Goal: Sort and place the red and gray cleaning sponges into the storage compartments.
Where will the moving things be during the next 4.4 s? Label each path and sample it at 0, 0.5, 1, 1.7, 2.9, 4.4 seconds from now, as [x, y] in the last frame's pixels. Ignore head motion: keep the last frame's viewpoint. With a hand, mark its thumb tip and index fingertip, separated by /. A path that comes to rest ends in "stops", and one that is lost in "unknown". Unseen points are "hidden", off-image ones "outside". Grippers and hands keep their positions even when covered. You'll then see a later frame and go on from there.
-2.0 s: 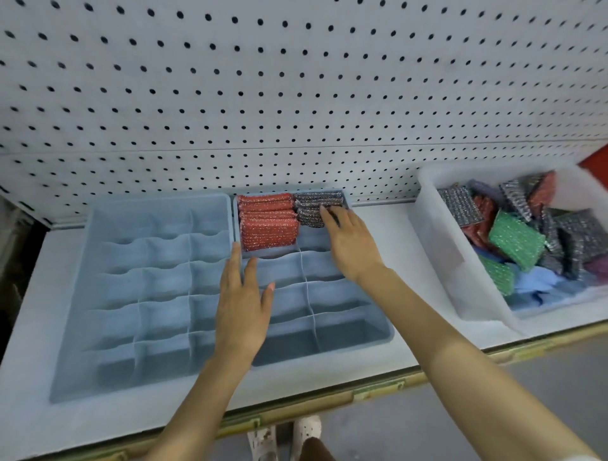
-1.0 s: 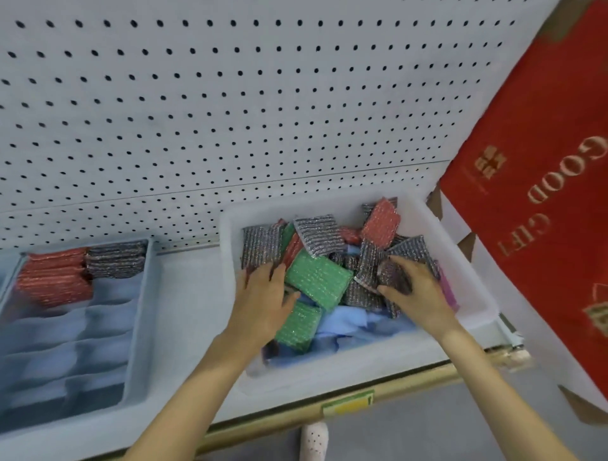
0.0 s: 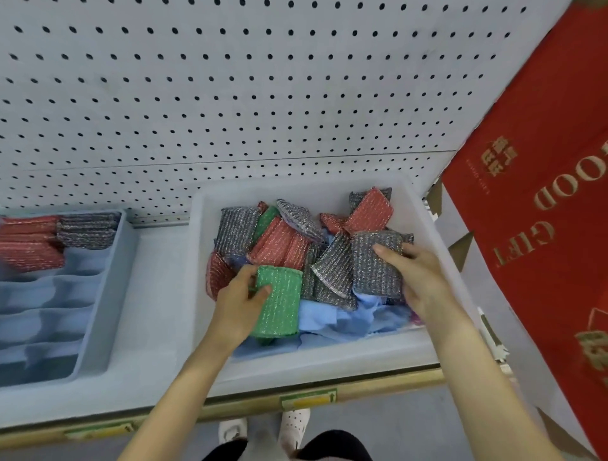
green sponge: [277, 301] [264, 304] stops
bunch of gray sponges: [376, 263] [351, 258] [379, 265] [259, 274] [119, 304] outside
gray sponge: [328, 290] [328, 290] [328, 290] [333, 277] [177, 294] [84, 252]
left hand: [268, 284]/[267, 277] [309, 279]/[304, 262] [318, 263]/[319, 258] [263, 287]/[259, 273] [135, 304]/[148, 286] outside
right hand: [373, 249]/[375, 245] [340, 251]/[354, 235] [364, 257]/[361, 246] [335, 272]/[348, 261] [170, 290]/[187, 269] [113, 260]/[94, 247]

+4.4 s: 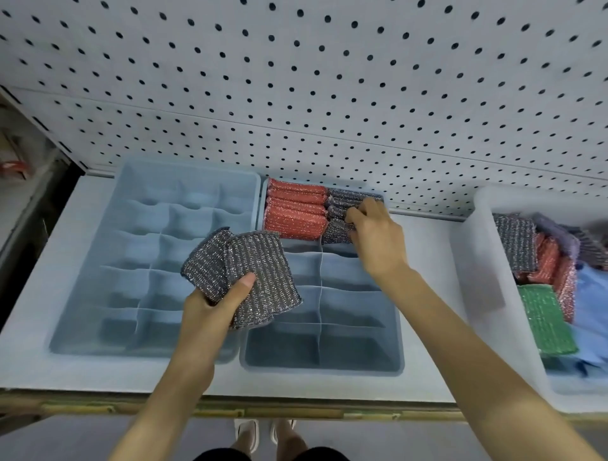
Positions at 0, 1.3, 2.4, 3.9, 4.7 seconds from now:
bunch of gray sponges: [245, 276] [255, 274] [282, 284] [262, 290] [264, 290]
gray sponge: [338, 231] [341, 231] [359, 241] hidden hidden
left hand: [250, 275]/[243, 271] [255, 266]/[262, 268] [282, 277]/[290, 279] [250, 292]/[252, 288] [251, 292]/[254, 289]
right hand: [367, 245]/[357, 229] [365, 246]/[360, 224] [339, 266]/[343, 251] [393, 257]/[378, 245] [365, 244]/[362, 242]

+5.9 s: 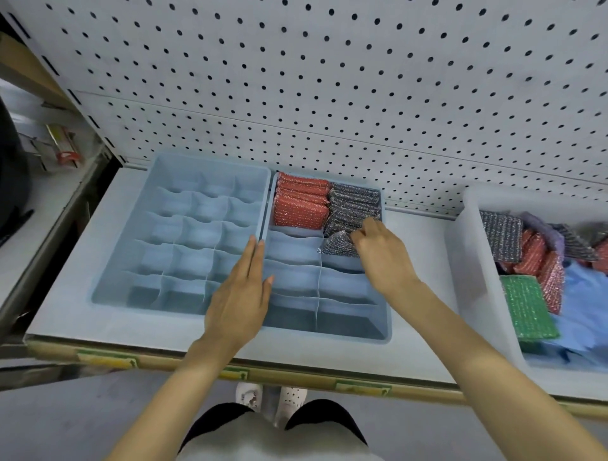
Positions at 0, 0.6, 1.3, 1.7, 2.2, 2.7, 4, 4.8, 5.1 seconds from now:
bunch of gray sponges: [574, 241] [574, 241] [574, 241] [574, 241] [574, 241] [579, 245] outside [506, 272] [538, 268]
gray sponge: [501, 236] [501, 236] [501, 236] [501, 236] [501, 236] [501, 236] [501, 236] [488, 230] [574, 223]
left hand: [271, 274]/[259, 238] [271, 274]/[258, 237] [271, 274]/[261, 238] [300, 262]/[291, 229] [538, 276]/[516, 237] [551, 276]/[503, 244] [587, 294]/[588, 280] [494, 273]/[480, 258] [519, 266]/[509, 251]
right hand: [391, 271]/[371, 255] [372, 257]/[357, 234] [358, 247]/[349, 221] [405, 248]/[407, 220] [597, 282]/[602, 253] [562, 257]/[564, 237] outside [498, 229]/[504, 226] [585, 237]/[580, 232]

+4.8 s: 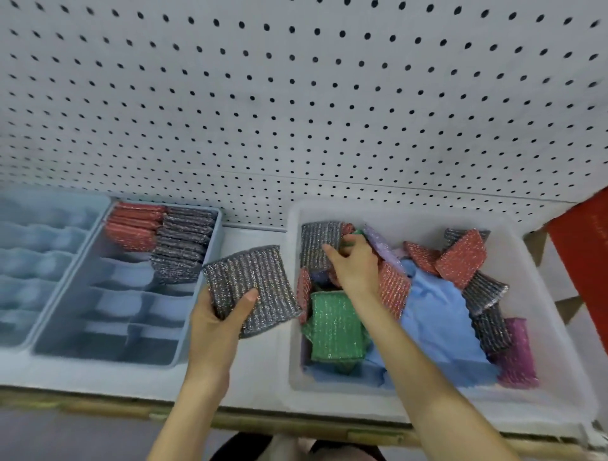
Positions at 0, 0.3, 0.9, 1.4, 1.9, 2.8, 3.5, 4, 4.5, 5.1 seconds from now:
bunch of gray sponges: [252, 289] [268, 284] [404, 307] [398, 306] [395, 317] [331, 359] [5, 384] outside outside [6, 305]
gray sponge: [320, 244] [351, 233] hidden hidden hidden hidden hidden hidden hidden hidden
gray sponge: [485, 293] [485, 293] [485, 293] [487, 285] [493, 282] [385, 287] [118, 322] [155, 274] stops
left hand: [253, 291]/[243, 275] [268, 282]/[258, 267] [398, 306]/[384, 277] [392, 306]/[373, 279] [391, 313]/[368, 288] [344, 359]/[307, 324] [34, 381]/[17, 363] [12, 318]/[2, 303] [26, 307]/[9, 293] [28, 304]/[15, 290]
right hand: [324, 242]/[342, 239] [361, 247]/[362, 242] [451, 312]/[453, 314] [480, 284]/[478, 292] [497, 290]/[500, 294] [382, 316]/[382, 298] [127, 354]/[134, 312] [173, 293]/[177, 261] [200, 297]/[183, 285] [182, 273]/[189, 261]

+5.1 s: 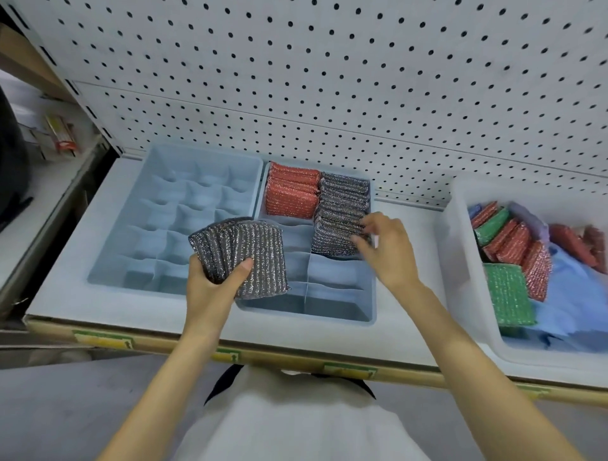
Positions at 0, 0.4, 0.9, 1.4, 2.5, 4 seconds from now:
bunch of gray sponges: [241, 257] [290, 266] [264, 273] [253, 268] [252, 260] [261, 280]
left hand: [250, 258]/[226, 243] [292, 261]/[274, 248] [277, 280]/[260, 259] [265, 259]/[247, 259] [252, 260]/[236, 246] [268, 286]/[266, 268]
right hand: [355, 238]/[363, 227] [317, 274]/[328, 273] [289, 279]/[298, 262] [298, 269]/[287, 263] [360, 258]/[351, 248] [314, 293]/[319, 287]

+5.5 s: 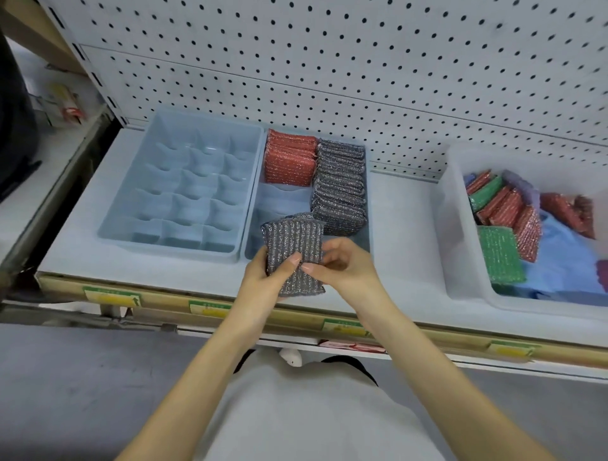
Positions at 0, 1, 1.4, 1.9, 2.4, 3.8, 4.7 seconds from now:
bunch of gray sponges: [294, 253] [255, 253] [256, 253] [321, 235] [331, 231] [330, 239] [330, 239]
left hand: [298, 254]/[296, 241] [247, 253]/[250, 247] [247, 252]/[252, 245] [293, 246]/[300, 242] [302, 275]/[291, 265] [277, 251]/[264, 223] [514, 236]/[490, 208]
right hand: [303, 266]/[315, 253] [347, 236]/[345, 229] [350, 235]/[347, 229] [326, 241]/[335, 233] [365, 247]/[354, 236] [338, 254]/[328, 230] [494, 253]/[510, 238]

